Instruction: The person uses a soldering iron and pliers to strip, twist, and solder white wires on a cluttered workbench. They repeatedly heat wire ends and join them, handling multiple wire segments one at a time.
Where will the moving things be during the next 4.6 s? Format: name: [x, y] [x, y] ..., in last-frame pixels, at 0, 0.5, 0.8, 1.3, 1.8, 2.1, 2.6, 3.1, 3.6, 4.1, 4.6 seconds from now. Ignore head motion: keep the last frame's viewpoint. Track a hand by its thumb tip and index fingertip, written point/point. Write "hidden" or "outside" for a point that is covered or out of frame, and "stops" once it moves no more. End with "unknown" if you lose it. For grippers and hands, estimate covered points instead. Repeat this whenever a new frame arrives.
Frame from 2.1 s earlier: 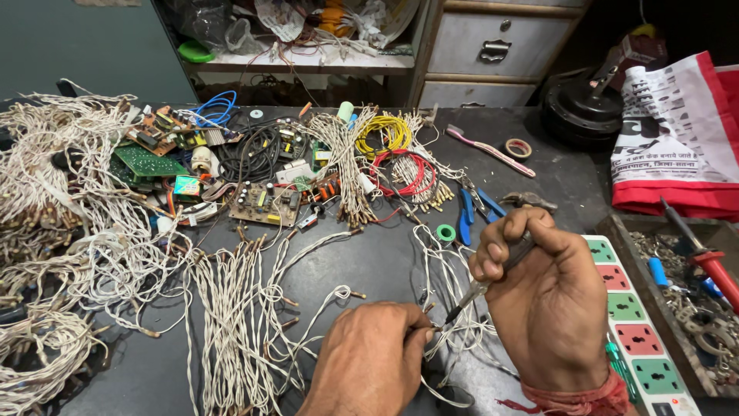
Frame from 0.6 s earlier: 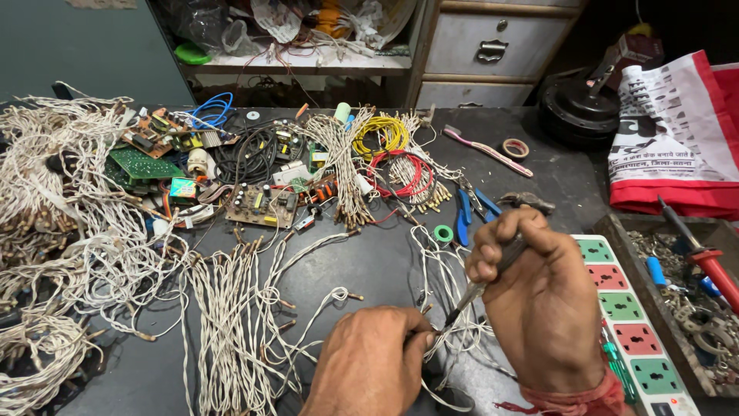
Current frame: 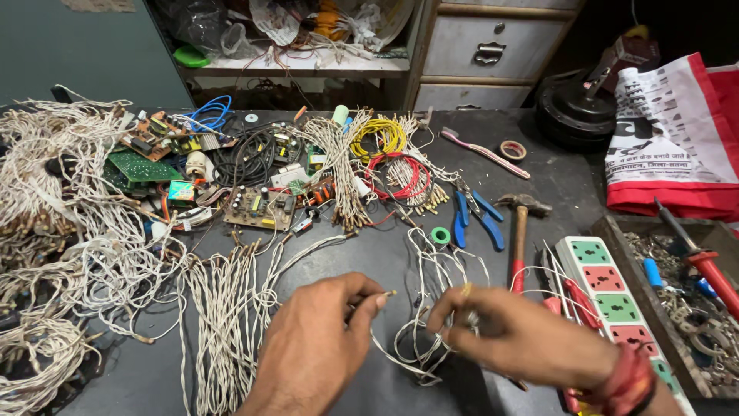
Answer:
clear-handled tester screwdriver: [471, 320] [458, 338] [473, 303] [476, 309] [487, 291] [485, 288] [506, 277] [509, 274] [511, 273] stops
white twisted string-light wire: [427, 318] [421, 328] [423, 312] [419, 314] [426, 310] [425, 311] [436, 310] [437, 311] [438, 311] [441, 311] [446, 312]
left hand: [387, 297]/[378, 290] [332, 301]/[323, 273] [345, 289]/[341, 269] [361, 293]/[376, 260] [388, 311]/[362, 327] [400, 298]/[391, 270] [409, 290]/[402, 292] [413, 291]/[410, 276] [411, 294]/[408, 286] [424, 302]/[417, 300] [435, 295]/[420, 279]
right hand: [445, 337]/[431, 328] [433, 362]/[430, 353] [427, 321]/[433, 317] [427, 330]/[431, 323] [430, 294]/[442, 299] [424, 295]/[429, 302] [449, 277]/[431, 270] [449, 270]/[445, 267] [449, 267]/[445, 266] [449, 269]/[444, 269] [455, 269]/[448, 268]

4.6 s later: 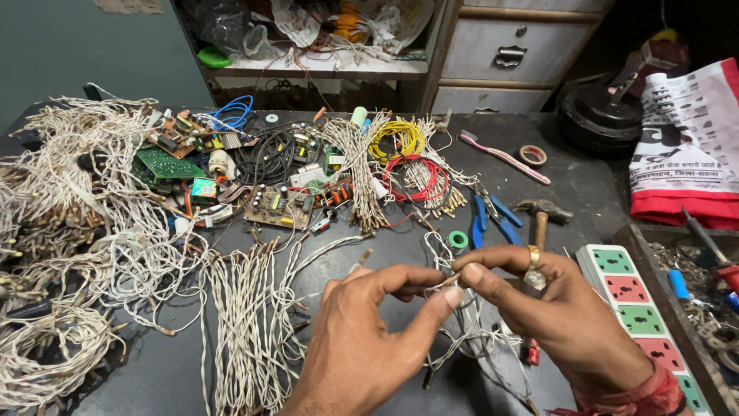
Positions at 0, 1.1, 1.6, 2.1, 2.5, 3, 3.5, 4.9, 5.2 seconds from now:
clear-handled tester screwdriver: [535, 281] [560, 280] [587, 275] [573, 276] [566, 275] [561, 276] [555, 278] [532, 276] [533, 276]
left hand: [452, 298]/[436, 282] [450, 294]/[444, 286] [452, 329]/[458, 314] [455, 330]/[455, 321] [457, 331]/[456, 322] [458, 333]/[454, 327] [460, 334]/[457, 326] [444, 346]/[445, 333] [445, 346]/[448, 334]
right hand: [472, 273]/[464, 272] [541, 233]/[503, 235] [693, 232]/[622, 262] [675, 235]/[605, 255] [670, 235]/[598, 256] [664, 238]/[593, 257] [653, 239]/[584, 260] [595, 230]/[549, 236] [603, 231]/[553, 235]

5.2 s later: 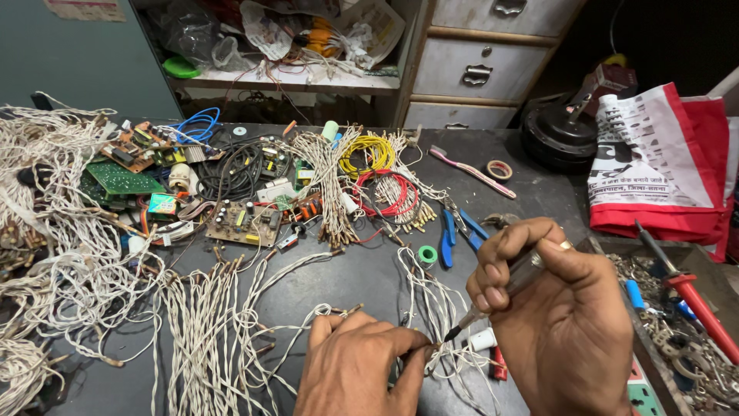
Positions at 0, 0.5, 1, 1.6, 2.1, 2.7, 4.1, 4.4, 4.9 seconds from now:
clear-handled tester screwdriver: [499, 291] [498, 291] [490, 296] [488, 297] [486, 297] [484, 299] hidden [491, 304] [500, 306]
white twisted string-light wire: [441, 335] [440, 335] [438, 336] [438, 337] [439, 334] [438, 334] [428, 328] [427, 328] [419, 322]
left hand: [417, 363]/[420, 351] [421, 364]/[421, 353] [423, 365]/[421, 354] [423, 367]/[420, 358] [423, 371]/[423, 359] [415, 374]/[420, 356] [385, 311]/[387, 299] [391, 314]/[395, 304] [312, 317]/[292, 277]
right hand: [562, 246]/[516, 251] [550, 251]/[510, 257] [540, 262]/[498, 268] [534, 267]/[493, 270] [526, 253]/[487, 259] [525, 248]/[484, 251] [528, 241]/[514, 241] [460, 299]/[479, 305] [449, 311]/[450, 310]

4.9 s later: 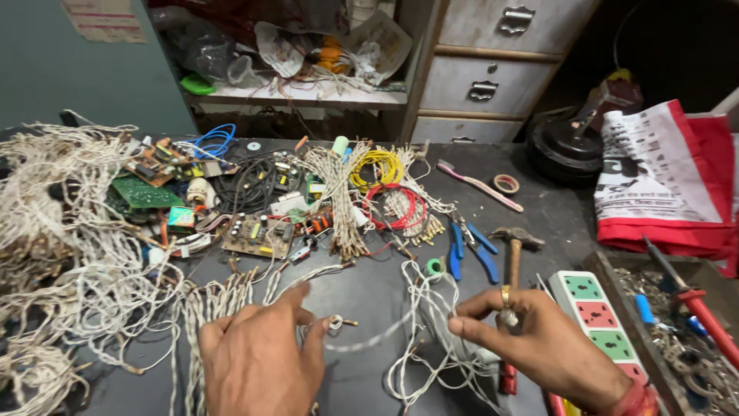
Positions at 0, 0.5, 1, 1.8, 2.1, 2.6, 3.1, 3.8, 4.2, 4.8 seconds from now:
clear-handled tester screwdriver: [508, 320] [472, 353] [505, 322] [510, 314] [516, 311] [519, 313] [577, 297] [550, 301] [546, 302] [519, 301]
white twisted string-light wire: [427, 335] [416, 326] [431, 336] [429, 337] [433, 338] [434, 338] [436, 339] [435, 342] stops
left hand: [322, 329]/[303, 289] [399, 323]/[392, 309] [413, 335]/[413, 323] [427, 332]/[431, 312] [432, 329]/[429, 323] [429, 333]/[430, 326] [436, 341]/[431, 337] [441, 349]/[437, 341] [442, 354]/[437, 349] [440, 364]/[432, 357]
right hand: [457, 325]/[458, 324] [424, 380]/[420, 368] [459, 328]/[447, 325] [457, 311]/[444, 304] [454, 314]/[447, 305] [465, 307]/[461, 285] [683, 261]/[616, 262] [633, 261]/[578, 264] [635, 268]/[575, 270] [596, 259]/[539, 251]

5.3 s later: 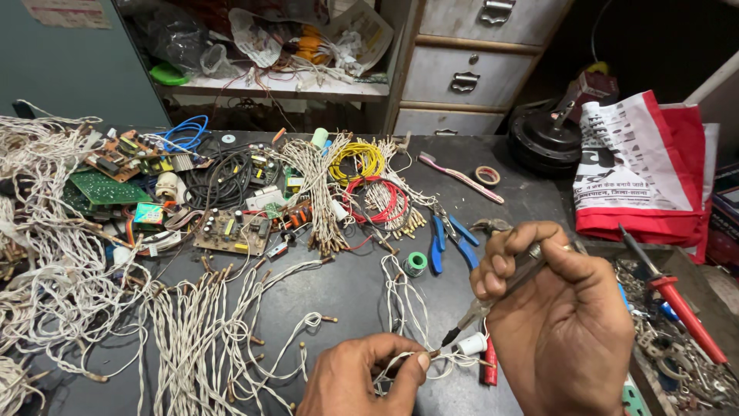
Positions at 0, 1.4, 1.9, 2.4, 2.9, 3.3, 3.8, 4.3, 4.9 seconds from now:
clear-handled tester screwdriver: [497, 295] [636, 323] [618, 312] [622, 311] [624, 312] [600, 304] [546, 287] [516, 298] [501, 299]
left hand: [421, 363]/[414, 355] [383, 337]/[379, 332] [384, 340]/[380, 335] [384, 341]/[380, 334] [388, 345]/[383, 340] [403, 342]/[398, 329] [412, 357]/[407, 356] [417, 363]/[415, 352] [421, 362]/[414, 350]
right hand: [567, 246]/[521, 244] [584, 334]/[598, 333] [564, 311]/[567, 311] [573, 313]/[585, 319] [581, 316]/[589, 320] [620, 263]/[615, 272] [621, 243]/[574, 246] [579, 244]/[532, 245] [558, 248]/[512, 247]

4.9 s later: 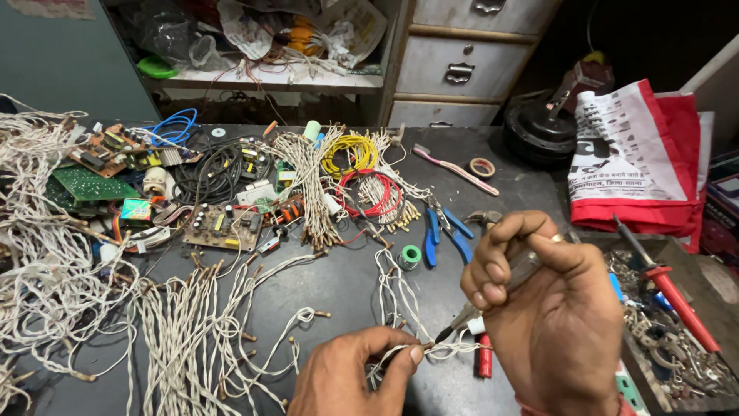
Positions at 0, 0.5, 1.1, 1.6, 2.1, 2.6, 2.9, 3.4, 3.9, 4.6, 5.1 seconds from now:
clear-handled tester screwdriver: [494, 291] [497, 290] [492, 291] [481, 293] [527, 282] [421, 346] [403, 358] [418, 358] [464, 332] [443, 342] [447, 336]
white twisted string-light wire: [409, 330] [410, 333] [409, 332] [410, 332] [407, 323] [388, 305] [394, 300] [385, 312] [398, 335] [392, 331] [391, 318]
left hand: [415, 354]/[409, 342] [415, 357]/[413, 350] [415, 354]/[414, 347] [412, 364]/[413, 348] [408, 334]/[407, 320] [360, 283]/[366, 276] [363, 277]/[374, 274] [344, 266]/[363, 267] [303, 350]/[300, 334] [347, 355]/[345, 340] [369, 313]/[348, 282]
right hand: [551, 238]/[505, 239] [559, 234]/[513, 233] [550, 235]/[502, 237] [531, 236]/[493, 231] [593, 216]/[536, 226] [373, 371]/[369, 354] [359, 374]/[355, 355] [369, 358]/[364, 348] [422, 336]/[434, 341] [397, 337]/[403, 320] [402, 332]/[390, 318]

